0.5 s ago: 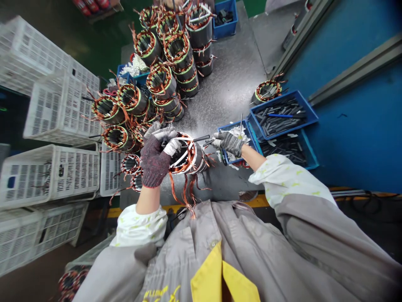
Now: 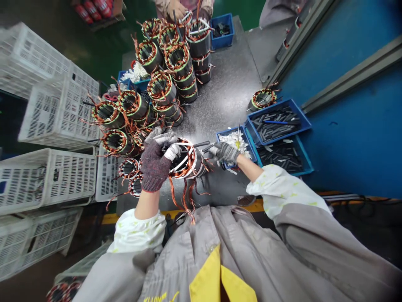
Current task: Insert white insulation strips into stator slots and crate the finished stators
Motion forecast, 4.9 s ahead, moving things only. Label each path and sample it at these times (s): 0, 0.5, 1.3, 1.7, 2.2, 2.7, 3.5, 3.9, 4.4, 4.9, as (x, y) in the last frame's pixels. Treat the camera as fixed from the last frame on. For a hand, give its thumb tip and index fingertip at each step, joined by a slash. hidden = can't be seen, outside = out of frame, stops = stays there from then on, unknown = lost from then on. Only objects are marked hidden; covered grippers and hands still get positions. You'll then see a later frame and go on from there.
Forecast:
copper-wound stator with white insulation: (183, 159) (190, 160) (194, 150) (196, 152) (194, 152) (179, 150) (172, 173) stops
copper-wound stator with white insulation: hidden hidden hidden hidden hidden (174, 178) (178, 171) (180, 169) (180, 171) (186, 169)
left hand: (174, 146)/(173, 140) (175, 145)/(173, 142) (162, 160)/(159, 157) (162, 147)/(161, 133) (162, 163)/(144, 148) (158, 170)/(161, 161) (164, 166)/(162, 161) (178, 163)/(175, 163) stops

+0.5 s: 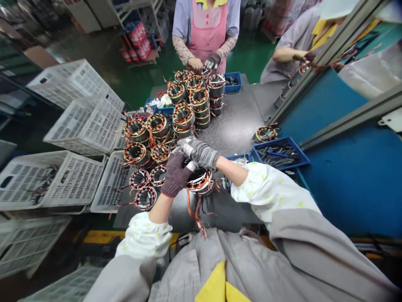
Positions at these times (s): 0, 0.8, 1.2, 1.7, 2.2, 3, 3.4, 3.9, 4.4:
copper-wound stator with white insulation: (200, 178) (206, 169) (207, 171) (206, 170) (192, 166) (179, 189) stops
copper-wound stator with white insulation: hidden hidden hidden hidden (192, 188) (194, 183) (195, 182) (196, 183) (200, 183)
left hand: (196, 160)/(194, 157) (183, 171)/(180, 168) (186, 160)/(187, 148) (184, 173)/(171, 158) (181, 178)/(181, 172) (179, 178)/(177, 174) (192, 177)/(188, 177) stops

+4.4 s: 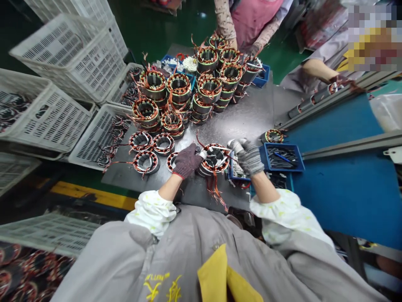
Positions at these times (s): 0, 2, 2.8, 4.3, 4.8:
copper-wound stator with white insulation: (214, 159) (213, 158) (194, 140) stops
left hand: (204, 152)/(198, 153) (222, 173)/(216, 167) (198, 143)/(197, 137) (206, 155)/(206, 154) (210, 178)/(207, 171)
right hand: (226, 144)/(223, 149) (245, 124)/(239, 133) (210, 169)/(212, 171) unknown

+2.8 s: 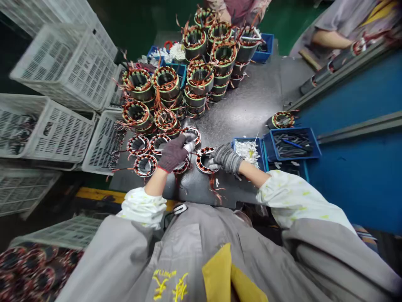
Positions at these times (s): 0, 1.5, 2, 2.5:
copper-wound stator with white insulation: (207, 160) (210, 161) (209, 159) (214, 130)
left hand: (192, 142)/(192, 136) (204, 153)/(205, 151) (211, 176)/(208, 169) (214, 143)/(215, 137)

